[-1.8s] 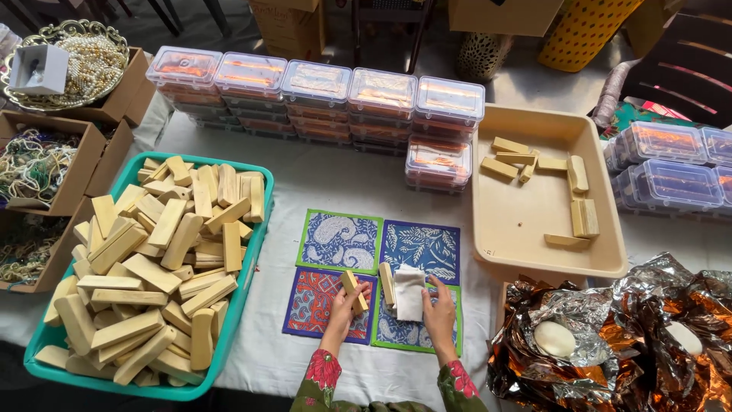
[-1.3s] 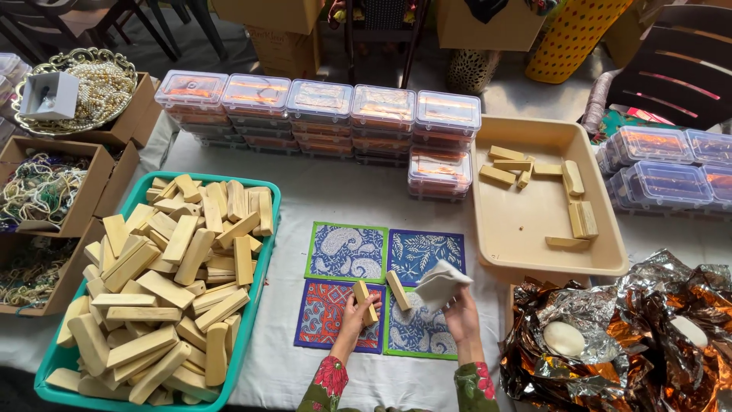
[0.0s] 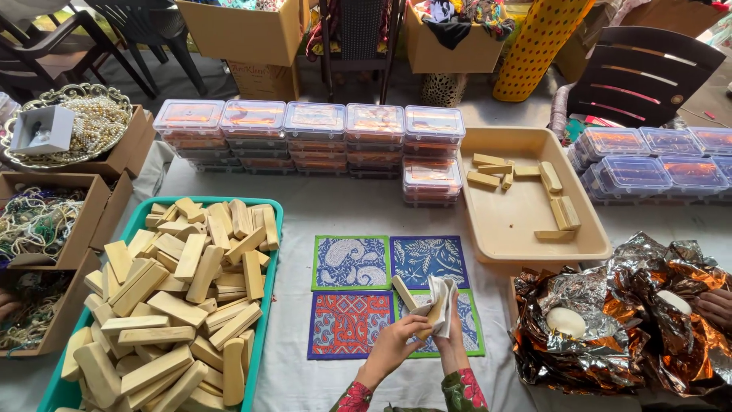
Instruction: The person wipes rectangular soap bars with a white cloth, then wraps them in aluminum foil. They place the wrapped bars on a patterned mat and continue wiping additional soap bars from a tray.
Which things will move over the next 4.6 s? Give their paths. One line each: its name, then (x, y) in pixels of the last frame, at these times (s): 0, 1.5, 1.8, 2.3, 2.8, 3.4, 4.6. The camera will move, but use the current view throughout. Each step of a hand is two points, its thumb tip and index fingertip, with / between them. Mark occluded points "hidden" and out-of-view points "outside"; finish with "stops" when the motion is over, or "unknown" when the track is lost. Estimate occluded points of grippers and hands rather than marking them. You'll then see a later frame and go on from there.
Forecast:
pale yellow rectangular bar: (427, 311) (417, 324) (418, 313) (384, 298) (423, 312) (389, 304) (427, 319)
white cloth: (443, 303) (413, 307) (412, 307) (395, 311) (426, 298) (408, 305) (436, 299)
left hand: (424, 346)/(430, 326) (420, 337)/(398, 295) (421, 335)/(398, 295) (401, 326)/(369, 287) (421, 328)/(408, 302) (380, 304)/(378, 293) (416, 327)/(413, 306)
right hand: (458, 294)/(440, 286) (427, 296)/(416, 290) (425, 301)/(415, 294) (400, 304)/(395, 298) (439, 289)/(426, 284) (412, 299)/(404, 296) (447, 291)/(438, 290)

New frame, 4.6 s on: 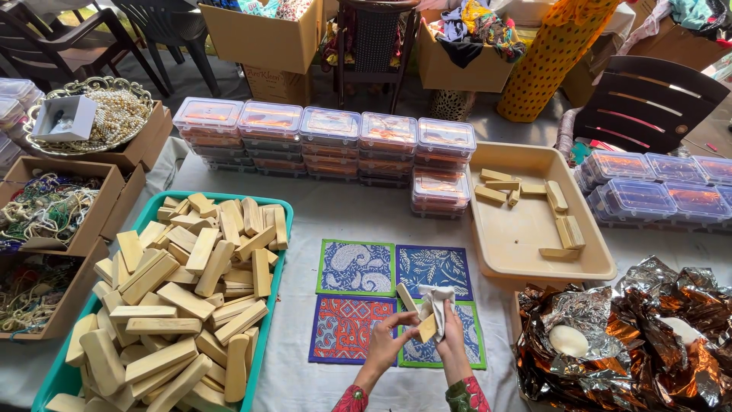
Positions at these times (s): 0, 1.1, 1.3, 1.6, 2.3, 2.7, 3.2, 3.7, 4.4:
pale yellow rectangular bar: (429, 326) (425, 321) (410, 310) (382, 311) (398, 304) (400, 311) (419, 323) (390, 304) (379, 317)
white cloth: (437, 307) (432, 305) (410, 313) (401, 320) (400, 317) (418, 312) (419, 302) (402, 316) (405, 305)
left hand: (419, 333)/(416, 312) (424, 343)/(416, 313) (415, 331)/(391, 295) (398, 330)/(370, 289) (407, 327)/(378, 296) (395, 319)/(390, 304) (424, 344)/(419, 324) (405, 328)/(374, 297) (370, 310)/(361, 295)
right hand: (449, 300)/(439, 298) (445, 302)/(429, 298) (420, 310)/(409, 303) (404, 315)/(398, 312) (411, 314)/(399, 309) (423, 307)/(414, 306) (432, 300)/(417, 298) (409, 313)/(399, 311) (410, 320)/(410, 300)

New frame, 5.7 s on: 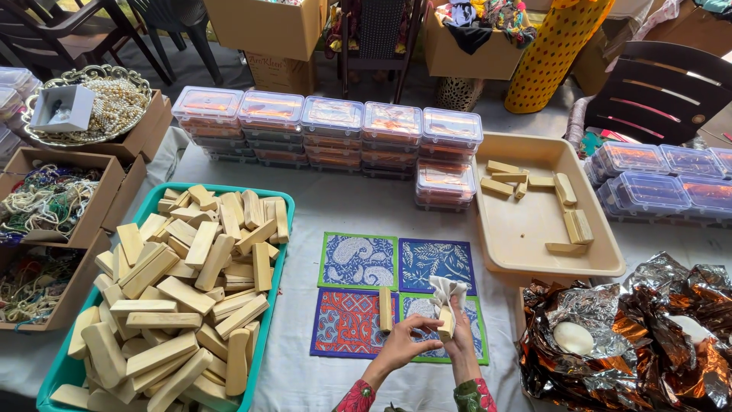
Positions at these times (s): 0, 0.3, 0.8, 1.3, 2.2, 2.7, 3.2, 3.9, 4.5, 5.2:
pale yellow rectangular bar: (446, 322) (436, 319) (395, 307) (423, 307) (397, 302) (431, 321) (405, 298) (421, 321) (412, 298) (426, 319)
white cloth: (446, 296) (436, 291) (412, 305) (436, 293) (416, 306) (440, 297) (406, 314) (431, 299) (412, 303) (436, 300)
left hand: (441, 346)/(441, 324) (438, 347)/(426, 312) (404, 318)/(388, 288) (409, 304)/(403, 284) (396, 307)/(381, 287) (418, 325)/(419, 319) (411, 327)/(394, 290) (417, 324)/(413, 322) (413, 320)/(394, 291) (410, 317)/(408, 311)
right hand: (456, 297)/(443, 293) (447, 295)/(435, 292) (412, 305)/(406, 303) (444, 293)/(435, 291) (417, 305)/(411, 301) (448, 295)/(440, 292) (412, 310)/(404, 309) (440, 298)/(435, 292) (421, 302)/(413, 295) (446, 299)/(440, 296)

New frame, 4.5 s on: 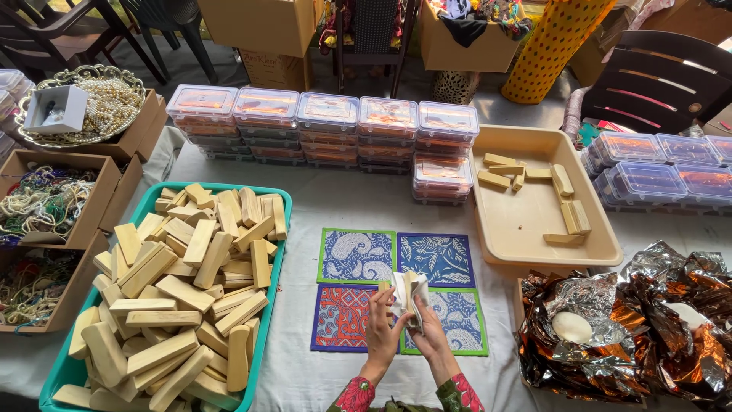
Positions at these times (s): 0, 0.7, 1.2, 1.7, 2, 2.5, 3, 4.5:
pale yellow rectangular bar: (411, 293) (425, 314) (421, 308) (395, 299) (429, 315) (412, 300) (400, 293) (401, 304)
white cloth: (411, 299) (434, 295) (415, 300) (415, 302) (436, 299) (407, 305) (413, 303) (492, 299)
left hand: (412, 315)/(392, 287) (409, 312)/(406, 306) (419, 321)/(408, 295) (409, 315)/(382, 281) (416, 321)/(413, 304) (411, 322)/(392, 289) (394, 308)/(379, 289) (385, 316)/(379, 298)
right hand: (419, 297)/(411, 290) (444, 294)/(438, 291) (428, 297)/(417, 295) (415, 305)/(410, 302) (449, 296)/(441, 292) (419, 303)/(412, 300) (418, 309)/(420, 295) (406, 312)/(410, 306)

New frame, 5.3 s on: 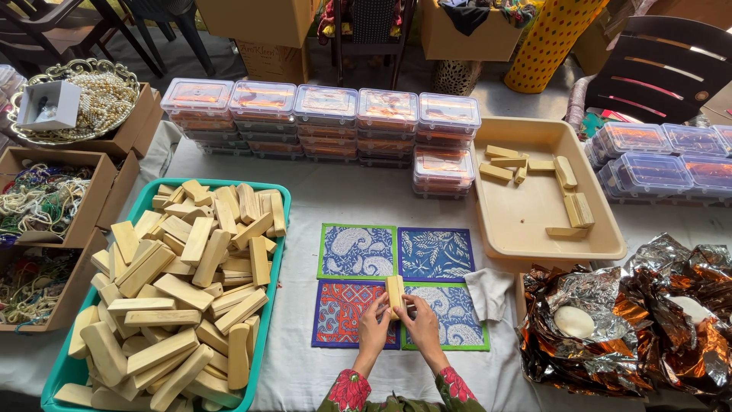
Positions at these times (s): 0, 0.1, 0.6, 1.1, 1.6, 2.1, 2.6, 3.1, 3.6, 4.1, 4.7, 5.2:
pale yellow rectangular bar: (392, 296) (392, 296) (393, 310) (403, 305) (399, 299) (397, 304) (396, 314) (397, 316) (402, 305) stops
right hand: (397, 306)/(404, 296) (392, 311)/(403, 297) (398, 321)/(401, 296) (417, 312)/(425, 288) (434, 295)/(446, 270) (407, 312)/(404, 289) (406, 321)/(405, 301) (406, 326)/(401, 304) (410, 314)/(406, 291) (420, 310)/(417, 288) stops

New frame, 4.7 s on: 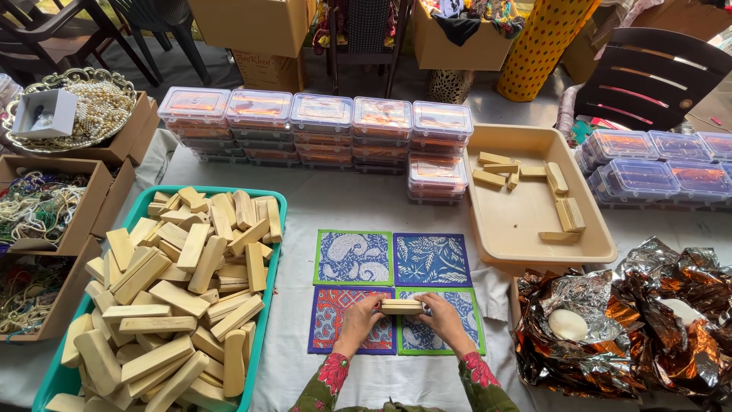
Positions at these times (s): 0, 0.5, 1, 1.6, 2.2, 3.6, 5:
crinkled silver foil sheet: (579, 304) (579, 304) (579, 304) (579, 304) (579, 304) (588, 298) (427, 291)
left hand: (383, 315)/(384, 294) (380, 313)/(375, 292) (379, 311)/(372, 292) (377, 325)/(360, 296) (383, 333)/(361, 300) (550, 294)/(547, 282) (375, 308)/(375, 299)
right hand: (417, 316)/(414, 295) (416, 315)/(413, 296) (414, 311)/(411, 292) (425, 338)/(451, 304) (427, 337)/(448, 303) (550, 322)/(577, 305) (472, 303)/(475, 288)

